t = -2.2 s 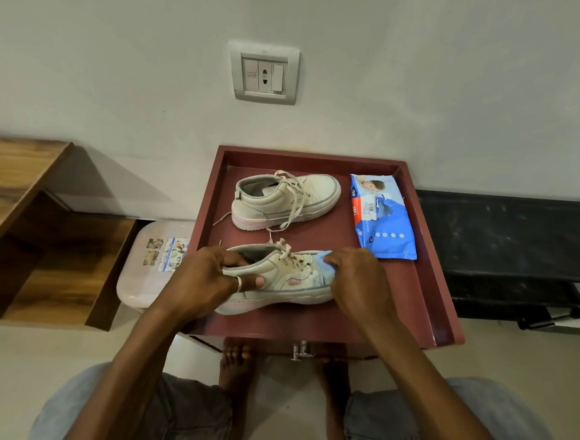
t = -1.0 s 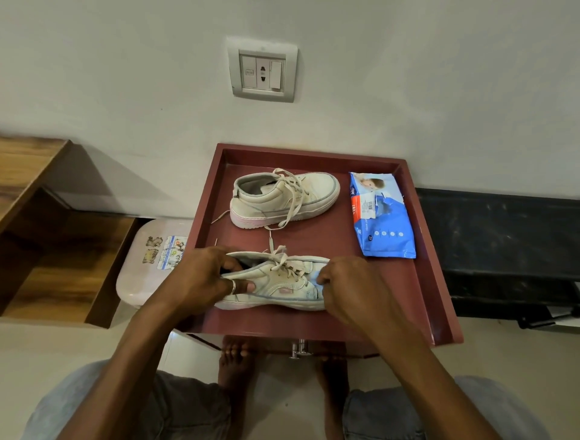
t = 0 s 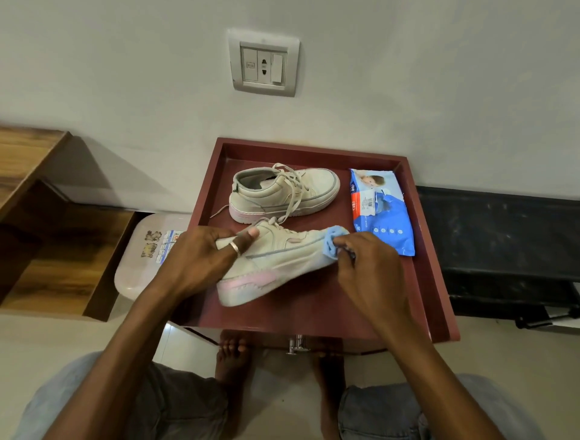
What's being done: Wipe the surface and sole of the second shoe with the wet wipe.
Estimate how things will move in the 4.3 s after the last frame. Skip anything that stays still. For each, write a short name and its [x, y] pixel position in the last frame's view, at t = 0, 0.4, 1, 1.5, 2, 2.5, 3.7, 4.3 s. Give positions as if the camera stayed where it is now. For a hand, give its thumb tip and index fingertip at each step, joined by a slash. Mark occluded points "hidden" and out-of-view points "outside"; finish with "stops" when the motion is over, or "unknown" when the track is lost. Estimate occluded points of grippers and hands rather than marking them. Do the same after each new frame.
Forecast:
white sneaker with pink heel patch: [275, 259] [264, 259] [273, 254] [272, 252] [275, 242] [271, 237] [273, 241] [267, 243]
light blue wet wipe: [333, 243] [274, 249] [327, 228] [317, 231] [239, 280] [272, 255] [233, 276] [288, 245]
left hand: [257, 230]/[232, 266] [254, 227]/[217, 261] [254, 225]/[210, 256] [252, 222]/[210, 252] [252, 216]/[218, 251] [249, 217]/[221, 252] [247, 218]/[217, 250] [243, 220]/[211, 255]
right hand: [343, 252]/[336, 243] [295, 266]/[280, 252] [347, 245]/[334, 229] [340, 247]/[325, 234] [264, 286]/[253, 281] [298, 262]/[285, 252] [252, 283]/[246, 274] [306, 256]/[292, 242]

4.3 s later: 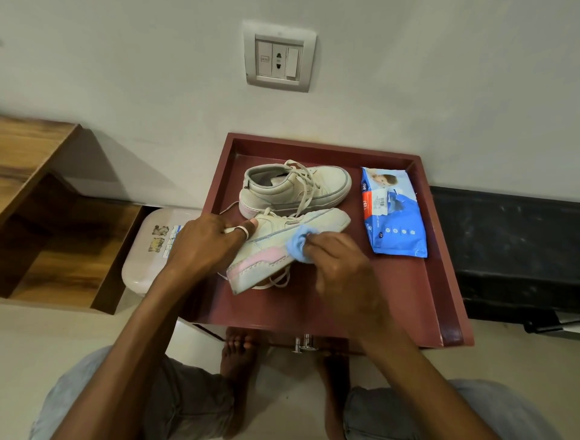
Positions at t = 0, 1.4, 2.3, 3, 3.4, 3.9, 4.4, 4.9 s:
white sneaker with pink heel patch: [279, 241] [278, 252] stops
light blue wet wipe: [300, 243] [343, 230] [328, 234] [345, 230] [331, 231] [312, 239] [340, 232] [327, 230]
left hand: [255, 217]/[223, 252] [254, 229]/[227, 256] [254, 230]/[229, 257] [251, 228]/[224, 254] [260, 219]/[237, 248] [267, 223]/[258, 239] stops
right hand: [318, 256]/[305, 241] [360, 253]/[349, 231] [341, 256]/[329, 239] [357, 244]/[353, 226] [341, 259]/[327, 239] [324, 264]/[308, 245] [357, 253]/[340, 233] [341, 258]/[323, 240]

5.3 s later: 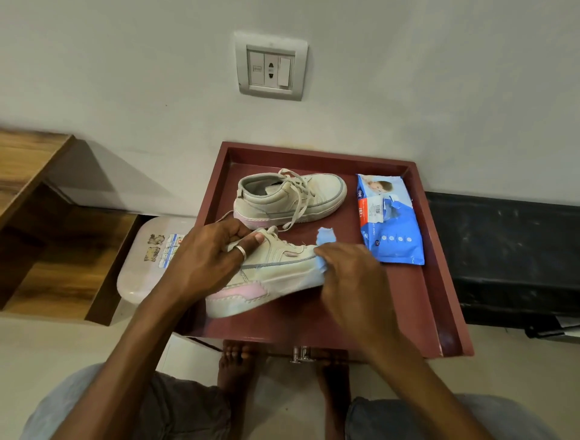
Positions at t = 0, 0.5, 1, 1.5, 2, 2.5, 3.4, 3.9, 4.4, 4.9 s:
light blue wet wipe: [324, 243] [312, 258] [299, 275] [325, 257] [340, 250] [346, 244] [324, 253] [327, 245] [314, 245] [313, 245]
left hand: [260, 234]/[251, 249] [256, 233]/[243, 251] [255, 235]/[244, 253] [255, 234]/[242, 253] [255, 234]/[244, 253] [254, 235]/[241, 255] [254, 239]/[240, 263] [264, 234]/[239, 260] [272, 223]/[261, 247] [275, 223]/[264, 245]
right hand: [334, 265]/[318, 253] [322, 279]/[308, 263] [315, 287]/[299, 272] [340, 264]/[329, 254] [353, 254]/[345, 249] [357, 246]/[344, 236] [332, 265]/[322, 253] [341, 245]/[329, 237] [328, 255]/[314, 244] [323, 262]/[310, 247]

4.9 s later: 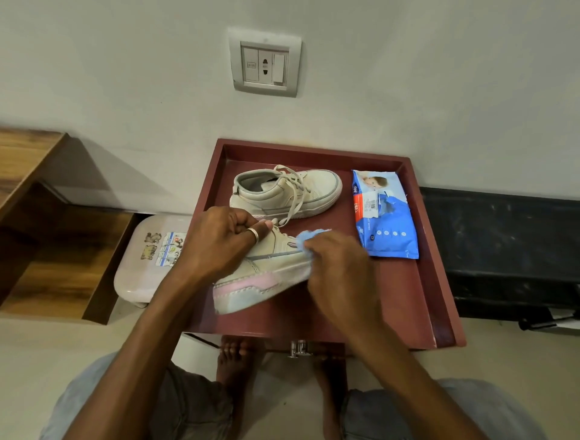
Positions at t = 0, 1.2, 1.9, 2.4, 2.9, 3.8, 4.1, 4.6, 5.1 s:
white sneaker with pink heel patch: [270, 263] [288, 247] [280, 274] [282, 277] [317, 251] [329, 241] [336, 258] [333, 244] [295, 266]
light blue wet wipe: [309, 239] [258, 272] [349, 242] [305, 247] hidden hidden hidden hidden [389, 237]
left hand: [271, 218]/[260, 240] [281, 209]/[276, 225] [283, 253]/[270, 256] [295, 207]/[268, 251] [251, 142]/[272, 162] [284, 238]/[285, 201] [248, 206]/[254, 181] [259, 320]/[278, 241] [246, 321]/[255, 248]
right hand: [318, 256]/[306, 242] [277, 293]/[258, 281] [363, 244]/[358, 234] [252, 296]/[291, 248] [338, 247]/[356, 222] [383, 236]/[373, 207] [388, 243]/[372, 215] [401, 241]/[385, 210] [392, 207]/[374, 224]

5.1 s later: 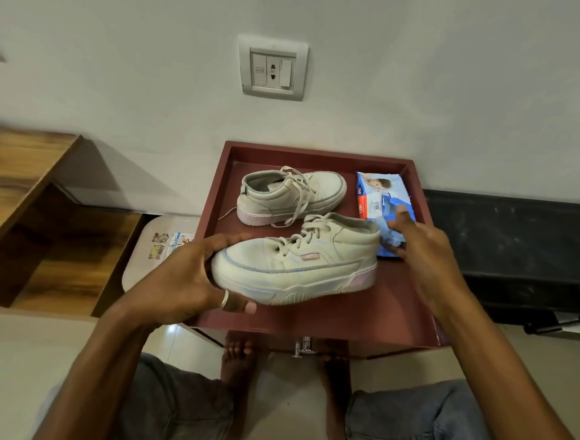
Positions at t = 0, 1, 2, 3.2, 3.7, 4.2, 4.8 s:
white sneaker with pink heel patch: [301, 261] [288, 259] [306, 249] [309, 248] [304, 233] [303, 236] [289, 250]
light blue wet wipe: [391, 235] [312, 233] [274, 254] [255, 256] [269, 244] [247, 248] [301, 240]
left hand: [253, 313]/[262, 244] [263, 302]/[267, 245] [266, 300]/[274, 233] [266, 287]/[257, 197] [277, 283]/[270, 229] [268, 269]/[258, 251] [272, 288]/[266, 226]
right hand: [394, 205]/[377, 223] [318, 257]/[312, 245] [292, 281]/[270, 264] [270, 273]/[262, 253] [292, 265]/[278, 243] [274, 267]/[259, 255] [331, 257]/[313, 243]

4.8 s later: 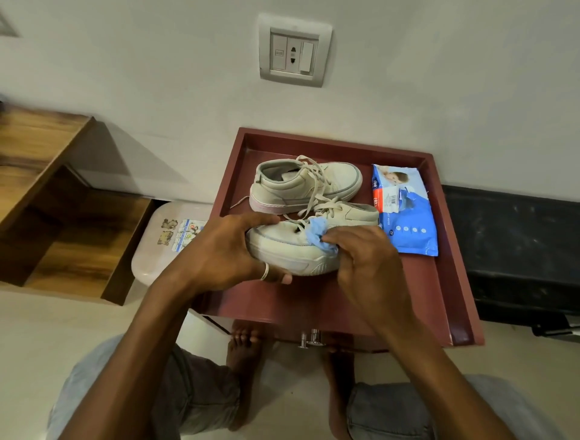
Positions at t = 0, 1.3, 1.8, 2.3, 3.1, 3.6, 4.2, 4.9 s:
white sneaker with pink heel patch: [306, 243] [306, 244] [309, 250] [303, 254] [304, 256] [301, 257] [305, 248] [304, 244]
light blue wet wipe: [318, 233] [344, 231] [358, 229] [337, 220] [339, 224] [316, 230] [352, 226] [342, 226]
left hand: [288, 280]/[282, 217] [276, 286]/[280, 241] [263, 291]/[278, 255] [256, 298]/[276, 255] [257, 302]/[277, 257] [255, 300]/[274, 256] [265, 291]/[280, 249] [261, 285]/[279, 246]
right hand: [348, 252]/[330, 236] [361, 257]/[348, 243] [369, 250]/[363, 232] [352, 243]/[340, 223] [352, 243]/[340, 230] [333, 254]/[316, 242] [361, 247]/[354, 225] [360, 240]/[347, 227]

